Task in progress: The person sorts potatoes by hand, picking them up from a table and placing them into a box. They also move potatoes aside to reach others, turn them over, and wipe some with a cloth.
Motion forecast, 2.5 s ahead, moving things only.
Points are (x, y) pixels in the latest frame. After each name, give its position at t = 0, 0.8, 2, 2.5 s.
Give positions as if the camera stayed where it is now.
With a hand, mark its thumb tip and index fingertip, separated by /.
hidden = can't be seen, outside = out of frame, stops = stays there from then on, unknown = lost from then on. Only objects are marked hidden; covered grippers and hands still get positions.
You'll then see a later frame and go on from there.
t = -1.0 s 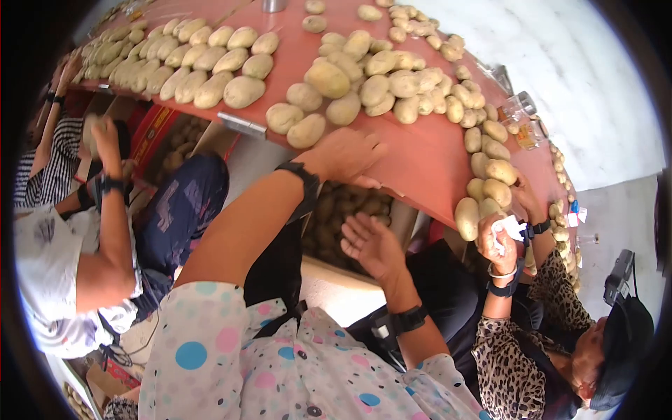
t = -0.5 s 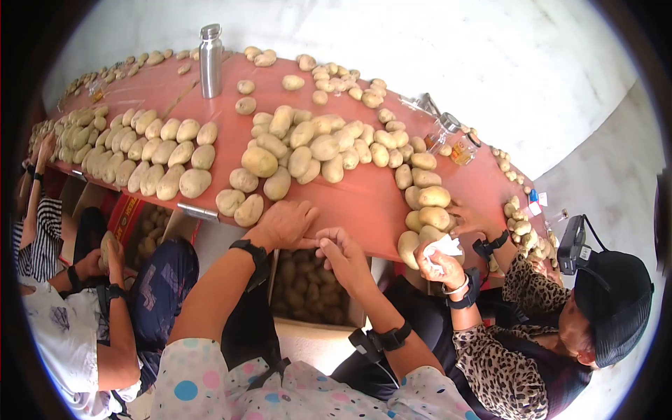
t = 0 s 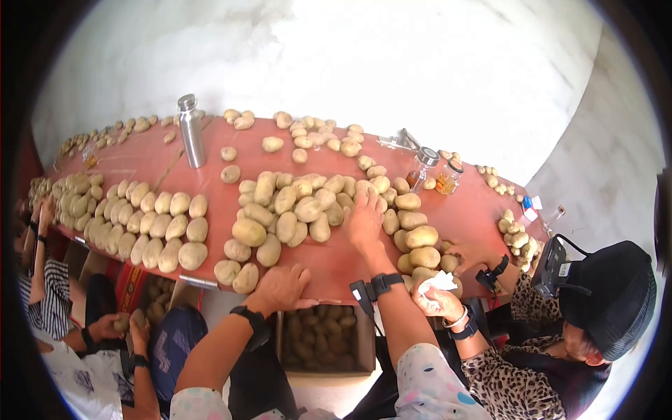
pale oval potato: hidden (363, 190) (334, 235) (315, 261)
pale oval potato: hidden (386, 196) (361, 236) (346, 240)
right hand: (345, 213)/(360, 189) (353, 198)/(369, 185) (331, 245)/(341, 228) (320, 267)/(316, 249)

